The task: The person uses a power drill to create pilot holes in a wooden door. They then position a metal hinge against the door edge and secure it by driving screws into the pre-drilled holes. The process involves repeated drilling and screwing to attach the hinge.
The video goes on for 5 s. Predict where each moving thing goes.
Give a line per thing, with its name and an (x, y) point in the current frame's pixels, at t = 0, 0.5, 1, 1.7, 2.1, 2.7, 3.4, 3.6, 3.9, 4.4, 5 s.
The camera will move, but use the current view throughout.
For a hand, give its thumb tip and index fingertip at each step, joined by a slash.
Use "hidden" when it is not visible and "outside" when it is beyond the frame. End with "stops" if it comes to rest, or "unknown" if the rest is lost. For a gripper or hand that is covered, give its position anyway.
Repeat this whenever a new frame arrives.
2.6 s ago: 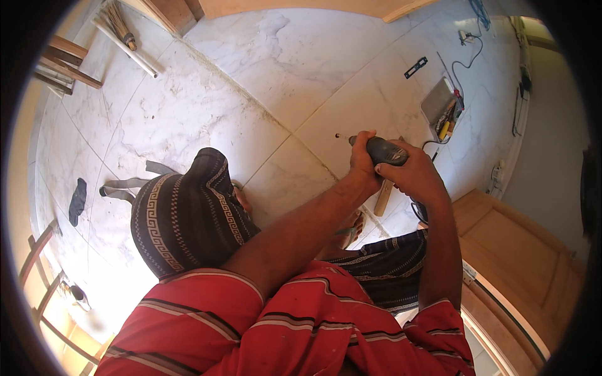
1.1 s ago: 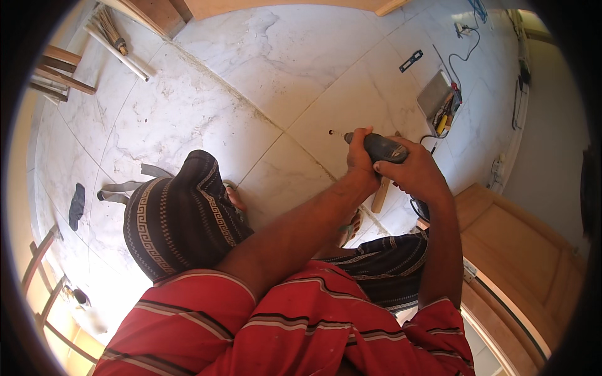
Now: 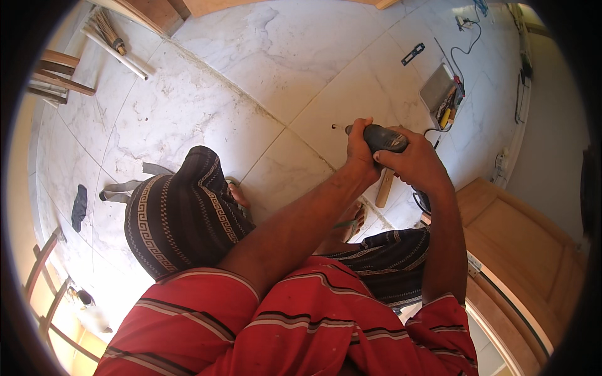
black corded power drill: (381, 138) (382, 137) (381, 135) (384, 126) (384, 143) stops
left hand: (367, 116)/(381, 128) (365, 115)/(379, 126) (364, 114)/(379, 125) (368, 100)/(377, 110) (369, 121)/(379, 133) (366, 121)/(377, 131) stops

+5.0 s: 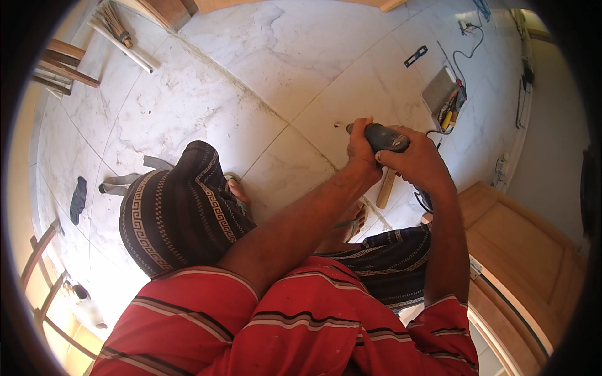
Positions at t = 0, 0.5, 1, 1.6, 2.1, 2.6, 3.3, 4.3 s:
black corded power drill: (383, 138) (389, 142) (383, 145) (403, 159) (384, 186) (378, 180) (375, 181) (385, 177)
left hand: (366, 115)/(377, 127) (371, 115)/(384, 126) (367, 118)/(380, 130) (386, 123)/(403, 138) (383, 162)/(383, 171) (380, 159)/(376, 165) (378, 160)/(373, 168) (383, 150)/(382, 161)
right hand: (383, 154)/(387, 131) (393, 162)/(397, 140) (386, 163)/(390, 141) (409, 176)/(410, 155) (390, 199)/(386, 181) (386, 191)/(381, 176) (382, 194)/(377, 178) (392, 183)/(387, 170)

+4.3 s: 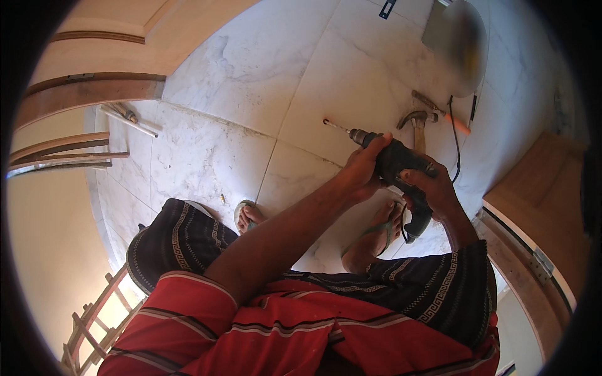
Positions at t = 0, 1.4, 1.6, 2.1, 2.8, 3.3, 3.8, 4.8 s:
black corded power drill: (399, 165) (386, 71) (365, 66) (396, 96) (357, 192) (351, 197) (359, 196) (400, 162)
left hand: (385, 133)/(395, 145) (347, 70)/(375, 69) (324, 71)/(355, 62) (358, 84)/(385, 86) (356, 154)/(362, 166) (352, 165)/(357, 171) (357, 166)/(363, 171) (373, 130)/(385, 138)
right hand: (406, 173)/(402, 156) (378, 64)/(395, 73) (354, 62)/(376, 63) (388, 93)/(397, 95) (364, 231)/(367, 179) (356, 232)/(350, 185) (367, 225)/(357, 188) (415, 189)/(392, 151)

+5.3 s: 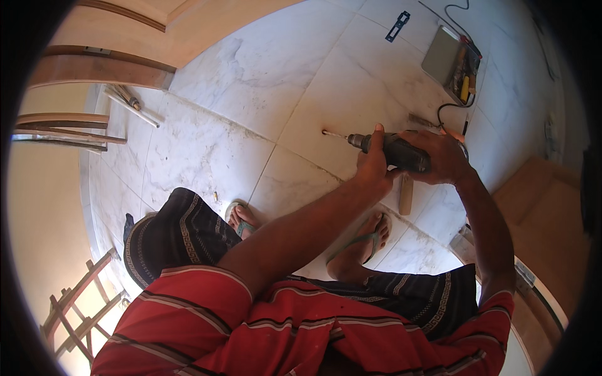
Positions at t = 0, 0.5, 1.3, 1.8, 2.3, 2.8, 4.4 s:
black corded power drill: (401, 153) (403, 150) (361, 80) (187, 98) (145, 153) (319, 181) (441, 186)
left hand: (377, 126)/(387, 139) (384, 133)/(385, 143) (386, 109)/(381, 119) (349, 144)/(343, 154) (346, 136)/(349, 105) (258, 73)/(259, 79) (336, 72)/(334, 83)
right hand: (412, 171)/(401, 133) (413, 178)/(405, 138) (406, 91)/(406, 80) (344, 76)/(355, 65) (338, 120)/(351, 104) (400, 148)/(393, 159) (392, 131)/(351, 150)

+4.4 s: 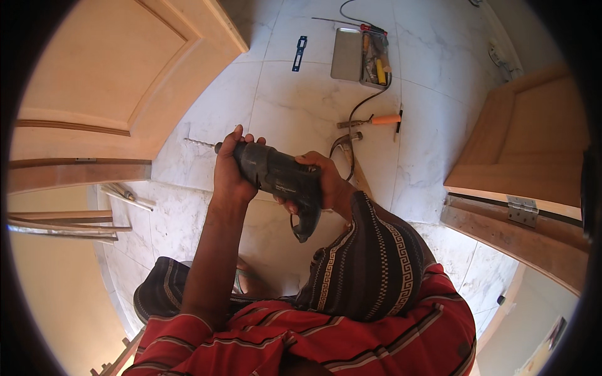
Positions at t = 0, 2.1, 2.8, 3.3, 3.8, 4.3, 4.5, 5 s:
black corded power drill: (277, 175) (432, 97) (412, 105) stops
light wooden panel door: (118, 80) (158, 104) (126, 192) (121, 198) (127, 191) (124, 195) (125, 195) (131, 195)
left hand: (237, 128)/(241, 136) (183, 85)/(107, 43) (163, 214)/(85, 194) (146, 233)/(70, 222) (153, 232)/(81, 222) (148, 221)/(82, 206) (156, 218)/(92, 204) (156, 206)/(99, 185)
right hand: (298, 150)/(273, 179) (417, 108)/(443, 111) (287, 171)/(282, 176) (278, 175)/(277, 178) (276, 181)/(281, 185) (275, 182)/(275, 181) stops

